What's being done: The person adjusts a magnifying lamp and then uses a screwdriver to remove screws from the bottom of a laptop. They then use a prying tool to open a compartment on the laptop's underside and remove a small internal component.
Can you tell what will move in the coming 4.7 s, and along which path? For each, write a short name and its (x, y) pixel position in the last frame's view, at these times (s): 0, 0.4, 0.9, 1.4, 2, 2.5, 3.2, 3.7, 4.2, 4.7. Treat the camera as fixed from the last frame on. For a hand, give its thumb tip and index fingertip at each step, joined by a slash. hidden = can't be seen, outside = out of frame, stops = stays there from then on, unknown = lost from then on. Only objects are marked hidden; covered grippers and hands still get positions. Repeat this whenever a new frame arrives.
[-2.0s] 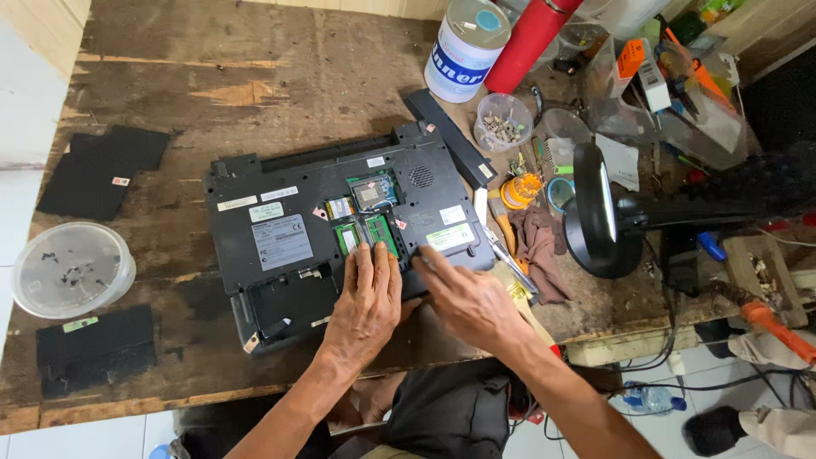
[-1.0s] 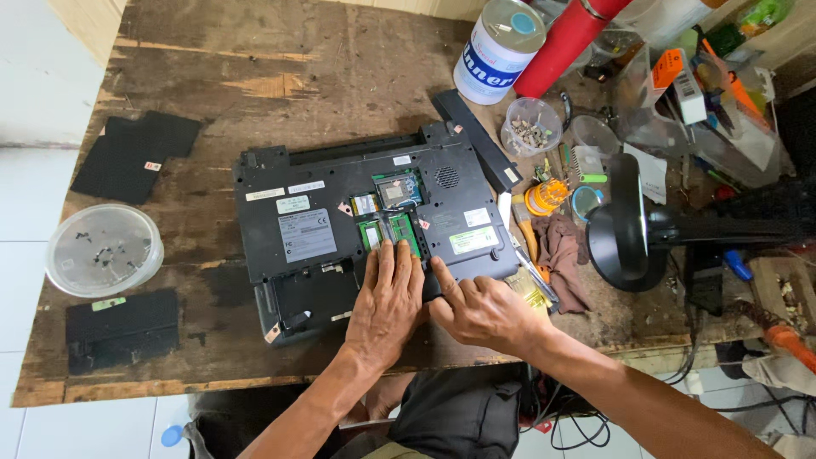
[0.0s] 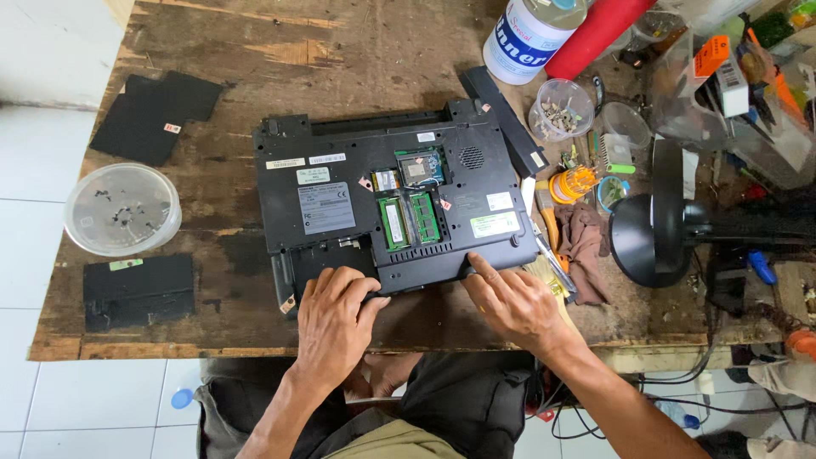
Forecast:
black laptop: (394, 204) (396, 203) (393, 203) (391, 204) (391, 208) (395, 208) (387, 210) (375, 191) (374, 189) (375, 181)
red and yellow screwdriver: hidden hidden (488, 305) (483, 305) (513, 296) (474, 330) (466, 276) (484, 205) (526, 276) (516, 297)
left hand: (384, 297)/(374, 289) (384, 298)/(375, 290) (385, 298)/(374, 293) (379, 299)/(374, 295) (268, 239)/(244, 212) (293, 132)/(267, 112) (281, 161)/(252, 188) (288, 250)/(248, 259) (437, 324)/(437, 311) (456, 303)/(456, 286)
right hand: (478, 282)/(475, 284) (472, 283)/(476, 275) (465, 280)/(492, 297) (463, 283)/(478, 294) (487, 279)/(504, 264) (461, 288)/(465, 298) (440, 248)/(454, 265) (442, 200)/(454, 200) (521, 265)/(510, 258) (501, 296)/(508, 284)

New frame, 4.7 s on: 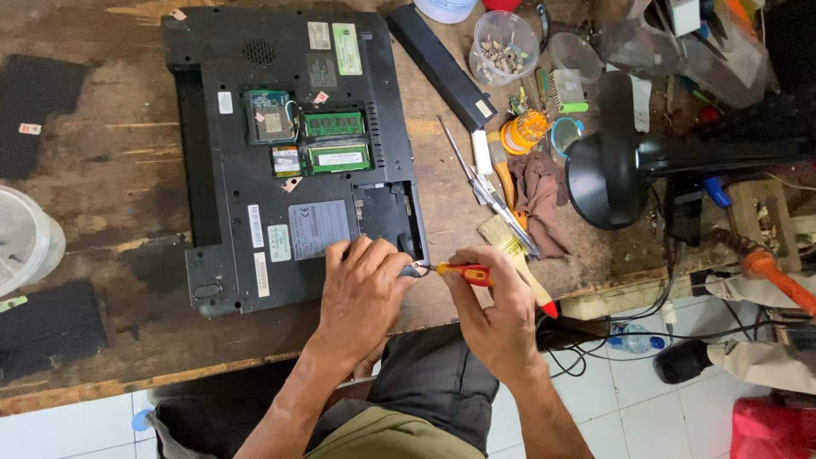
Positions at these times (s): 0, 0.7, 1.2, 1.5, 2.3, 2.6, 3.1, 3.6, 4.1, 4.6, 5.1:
red and yellow screwdriver: (467, 272) (449, 271) stops
right hand: (452, 273)/(457, 258) (423, 264)/(429, 245) (430, 268)/(429, 236) (434, 268)/(432, 237) (435, 270)/(433, 237) (436, 268)/(434, 237) (437, 267)/(437, 237) (434, 270)/(432, 237) stops

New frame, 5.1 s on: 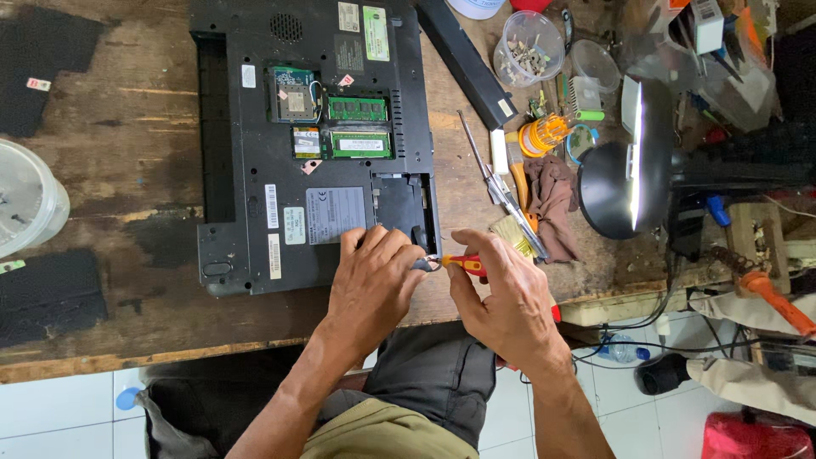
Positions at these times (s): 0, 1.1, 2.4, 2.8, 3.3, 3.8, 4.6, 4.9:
red and yellow screwdriver: (468, 263) (444, 260) (435, 259) (434, 262) (432, 263) (431, 264) (447, 260) (501, 264)
right hand: (452, 263)/(455, 231) (448, 262)/(450, 233) (450, 264)/(452, 234) (451, 264)/(451, 234) (453, 264)/(452, 234) (451, 264)/(452, 235) (462, 262)/(466, 237) (489, 260)/(491, 256)

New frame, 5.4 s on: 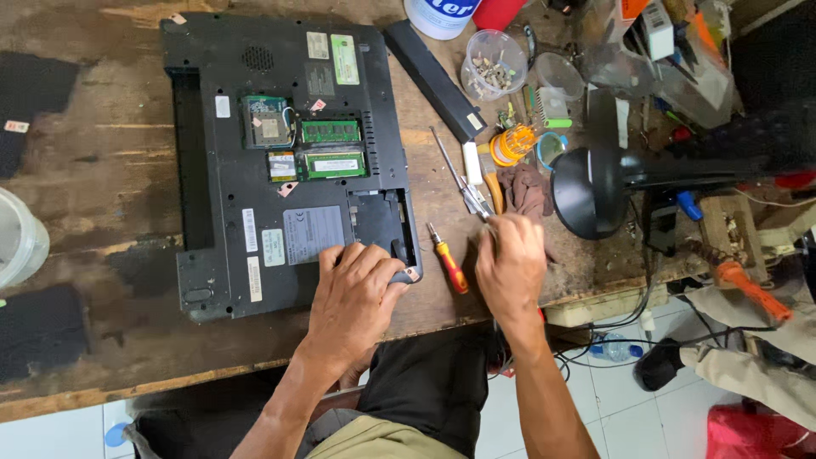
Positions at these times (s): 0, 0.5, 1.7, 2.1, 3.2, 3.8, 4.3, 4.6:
red and yellow screwdriver: (449, 261) (449, 261) (449, 261) (449, 261) (449, 261) (456, 260) (462, 282) (433, 277)
yellow and black metal tweezers: (482, 208) (546, 251) (441, 273) (435, 273) (534, 233) (478, 211) (473, 211) (471, 210)
left hand: (409, 289)/(397, 276) (411, 288)/(400, 274) (402, 284)/(399, 274) (403, 283)/(400, 273) (439, 274)/(427, 275) (439, 251)/(424, 260) (433, 255)/(426, 256) (429, 252)/(411, 261)
right hand: (485, 228)/(487, 223) (484, 225)/(481, 221) (461, 285)/(443, 255) (457, 284)/(444, 266) (474, 262)/(448, 256) (447, 276)/(462, 266) (455, 297)/(458, 278) (438, 290)/(436, 274)

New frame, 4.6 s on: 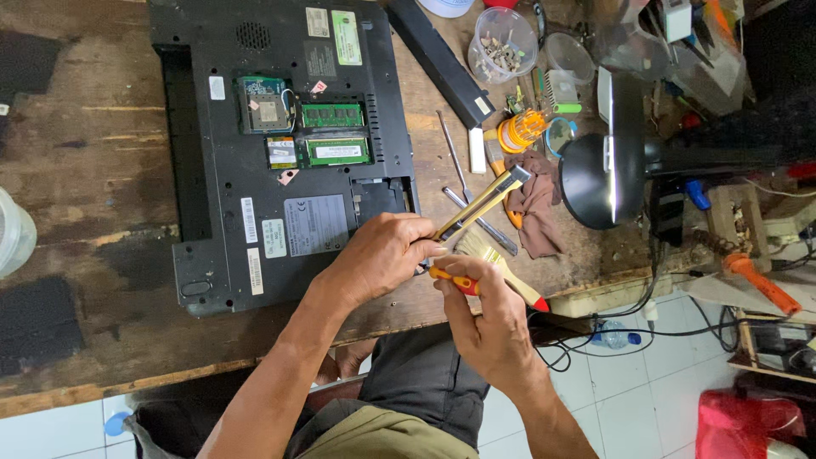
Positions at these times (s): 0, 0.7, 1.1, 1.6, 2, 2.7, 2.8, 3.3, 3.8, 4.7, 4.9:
red and yellow screwdriver: (456, 280) (420, 274) (421, 275) (394, 278) (394, 280) (429, 283) (435, 281) (431, 282) stops
yellow and black metal tweezers: (485, 201) (481, 197) (482, 195) (482, 196) (479, 195) (450, 185) (438, 187) (409, 221) (405, 226) stops
left hand: (436, 244)/(419, 253) (432, 246)/(418, 255) (436, 245)/(426, 255) (435, 242)/(426, 253) (434, 242)/(424, 255) (431, 238)/(426, 238) (424, 242)/(404, 248) (419, 255)/(403, 260) stops
right hand: (448, 285)/(447, 269) (420, 271)/(426, 264) (429, 271)/(425, 266) (414, 282)/(417, 276) (417, 282)/(417, 273) (439, 283)/(439, 268) (442, 284)/(443, 265) (428, 277)/(439, 251) (437, 273)/(433, 254) stops

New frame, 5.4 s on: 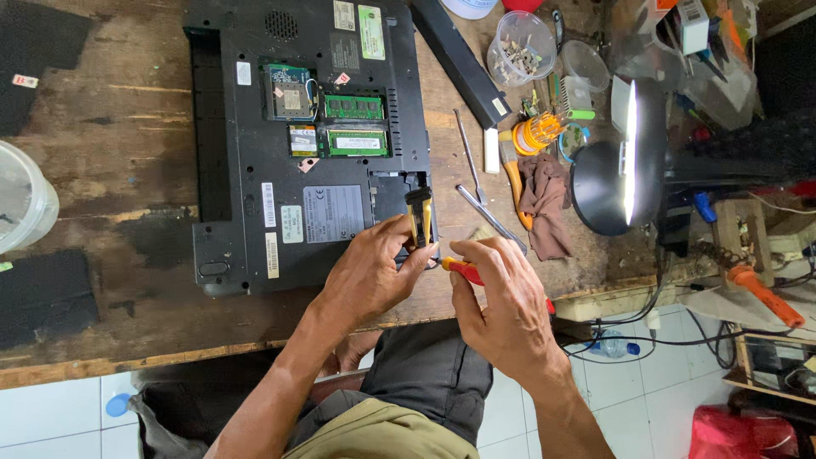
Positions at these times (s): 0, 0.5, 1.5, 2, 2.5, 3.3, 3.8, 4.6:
right hand: (456, 271)/(452, 245) (451, 262)/(450, 239) (442, 262)/(449, 241) (454, 267)/(450, 241) (453, 268)/(451, 241) (442, 259)/(445, 254) (439, 263)/(442, 255) (450, 263)/(465, 253)

